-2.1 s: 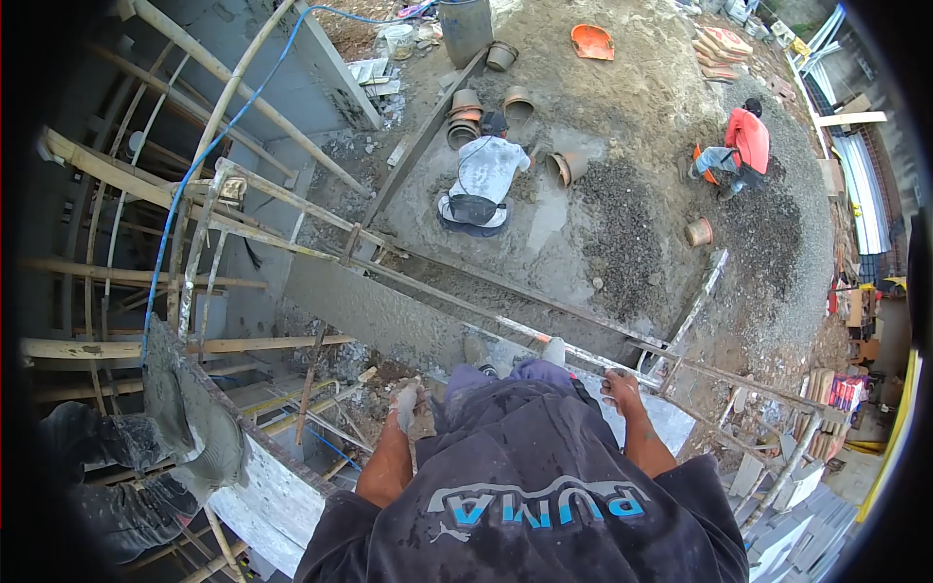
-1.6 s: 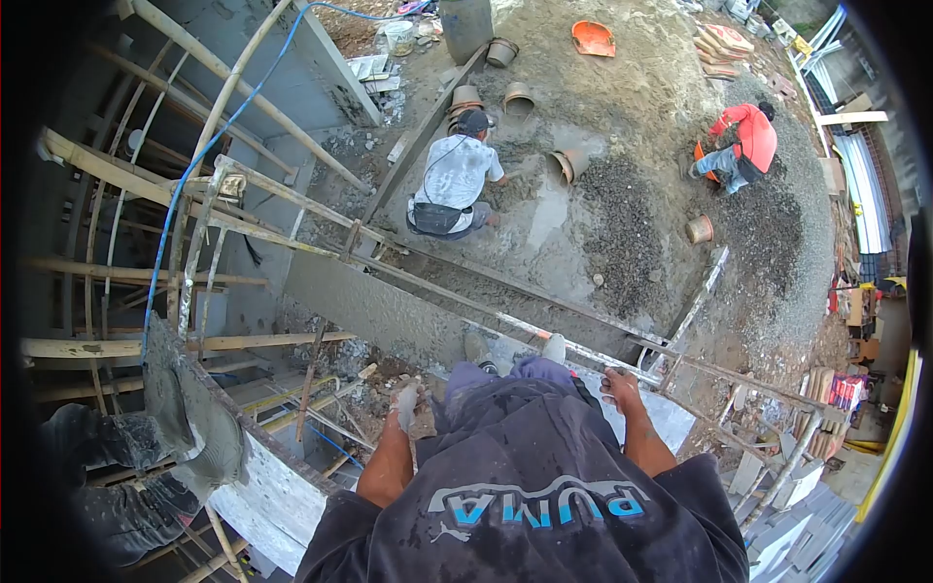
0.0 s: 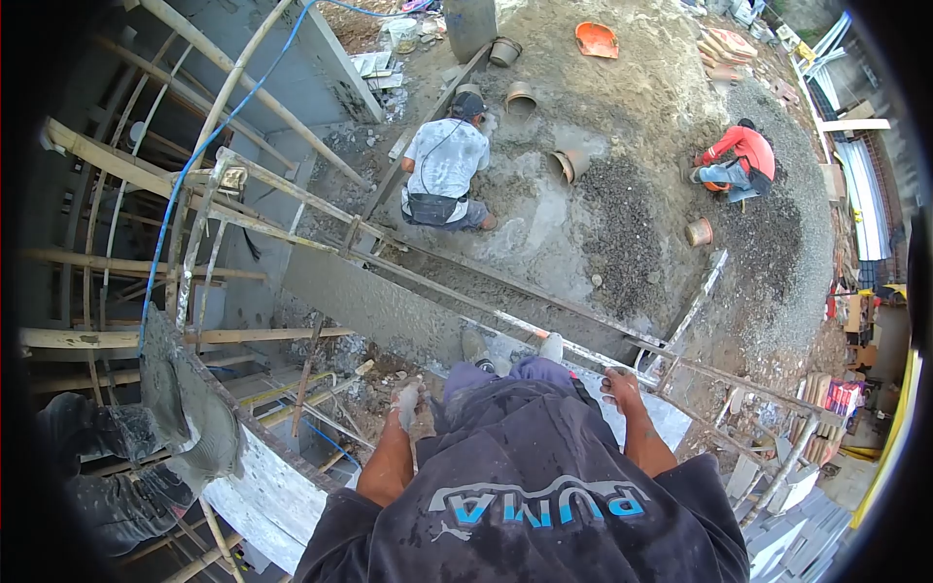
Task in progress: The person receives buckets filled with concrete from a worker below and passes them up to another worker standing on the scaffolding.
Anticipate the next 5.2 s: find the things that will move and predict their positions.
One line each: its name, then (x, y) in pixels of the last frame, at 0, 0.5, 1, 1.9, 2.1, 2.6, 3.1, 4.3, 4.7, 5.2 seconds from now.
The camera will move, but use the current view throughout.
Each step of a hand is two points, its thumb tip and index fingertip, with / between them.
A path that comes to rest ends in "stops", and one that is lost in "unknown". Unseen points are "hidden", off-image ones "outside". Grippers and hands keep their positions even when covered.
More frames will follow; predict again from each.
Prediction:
left hand: (418, 381)/(422, 386) (416, 380)/(424, 385) (424, 344)/(427, 350) (408, 367)/(414, 377) (411, 346)/(417, 355) (413, 353)/(418, 358) (417, 351)/(420, 360) (419, 360)/(421, 366) stops
right hand: (607, 370)/(606, 373) (606, 367)/(605, 373) (590, 335)/(591, 342) (597, 375)/(595, 383) (592, 364)/(592, 370) (598, 361)/(597, 365) (601, 351)/(600, 356) (605, 351)/(603, 356) (605, 356)/(604, 361) (606, 360)/(605, 364)

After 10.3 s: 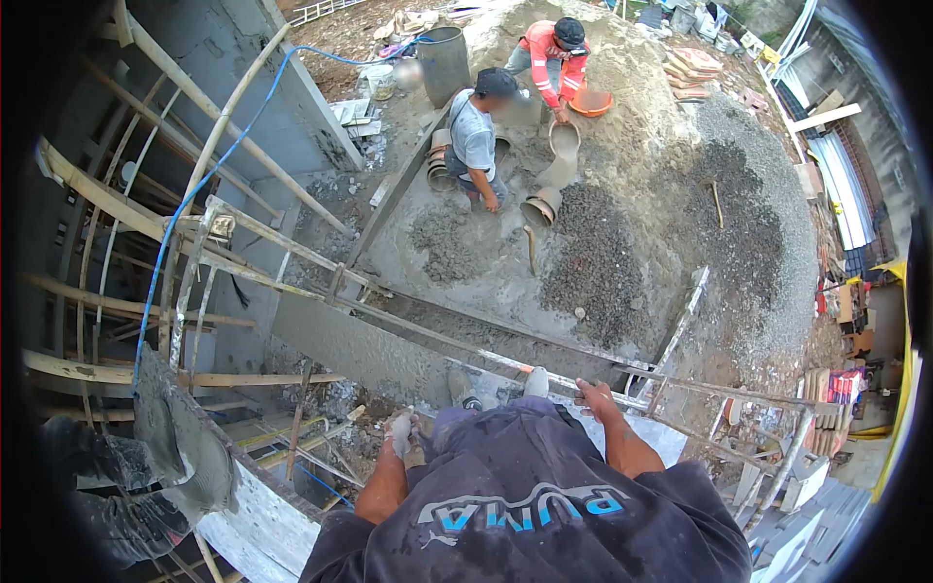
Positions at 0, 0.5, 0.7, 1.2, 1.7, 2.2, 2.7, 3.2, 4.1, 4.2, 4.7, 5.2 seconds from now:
left hand: (411, 410)/(413, 416) (410, 411)/(414, 415) (408, 411)/(410, 415) (408, 407)/(410, 410) (411, 410)/(413, 412) (412, 413)/(417, 419) (416, 412)/(418, 418) (418, 415)/(421, 421) (413, 423)/(416, 424) (413, 430)/(418, 430) (405, 455)/(413, 459) (343, 379)/(345, 383)
right hand: (578, 381)/(581, 387) (578, 385)/(580, 389) (578, 388)/(578, 395) (581, 388)/(580, 392) (582, 385)/(583, 389) (583, 386)/(581, 390) (583, 381)/(585, 384) (582, 378)/(586, 382) (588, 377)/(590, 381) (589, 378)/(592, 382) (582, 357)/(585, 361) (484, 349)/(495, 353)

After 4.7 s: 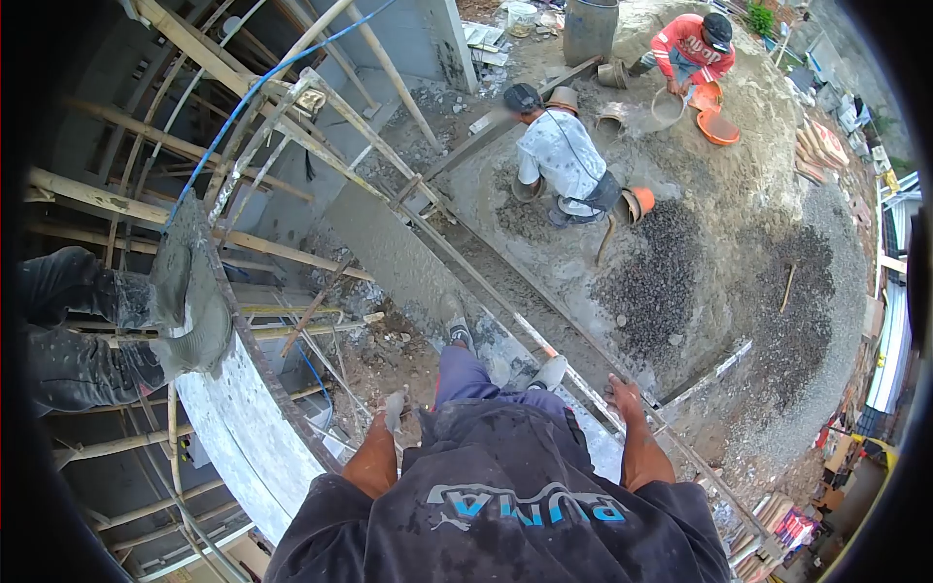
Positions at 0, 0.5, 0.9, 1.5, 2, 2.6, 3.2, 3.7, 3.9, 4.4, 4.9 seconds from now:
left hand: (403, 389)/(408, 396) (375, 291)/(376, 296) (367, 269)/(369, 271) (377, 300)/(381, 308) (369, 265)/(372, 268) (378, 290)/(380, 291) (402, 295)/(405, 295) (405, 285)/(402, 284) (407, 280)/(403, 281) (423, 260)/(417, 259) (421, 271)/(417, 276)
right hand: (611, 377)/(612, 381) (527, 325)/(535, 333) (523, 291)/(530, 300) (543, 304)/(547, 315) (472, 250)/(480, 260) (482, 274)/(488, 286) (492, 308)/(497, 319) (472, 310)/(472, 322) (468, 310)/(467, 323) (460, 325)/(460, 336) (464, 329)/(461, 339)

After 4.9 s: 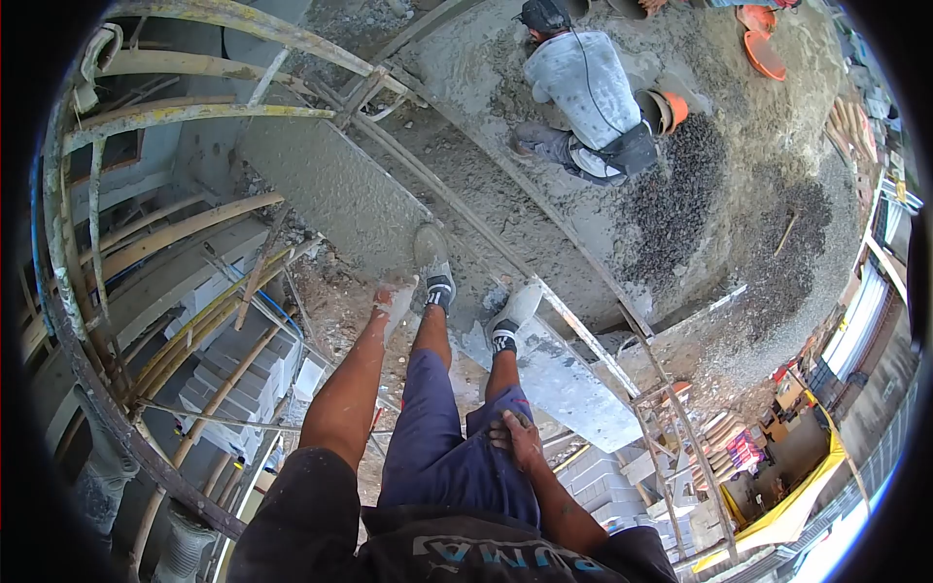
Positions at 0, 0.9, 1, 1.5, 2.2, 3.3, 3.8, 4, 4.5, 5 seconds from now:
small cement-stained bucket: (535, 55) (535, 55) (535, 55) (535, 55) (462, 153) hidden hidden hidden hidden hidden
left hand: (412, 278)/(405, 278) (463, 286)/(451, 283) (469, 272)/(455, 274) (469, 162)/(452, 141) (478, 183)/(458, 175) unknown
right hand: (508, 413)/(500, 414) (534, 429)/(525, 429) (530, 430)/(522, 430) (510, 420)/(503, 424) (507, 413)/(500, 415) (632, 433)/(624, 426) (614, 452)/(605, 446) (640, 453)/(632, 444) (618, 462)/(610, 456) (658, 440)/(651, 431)

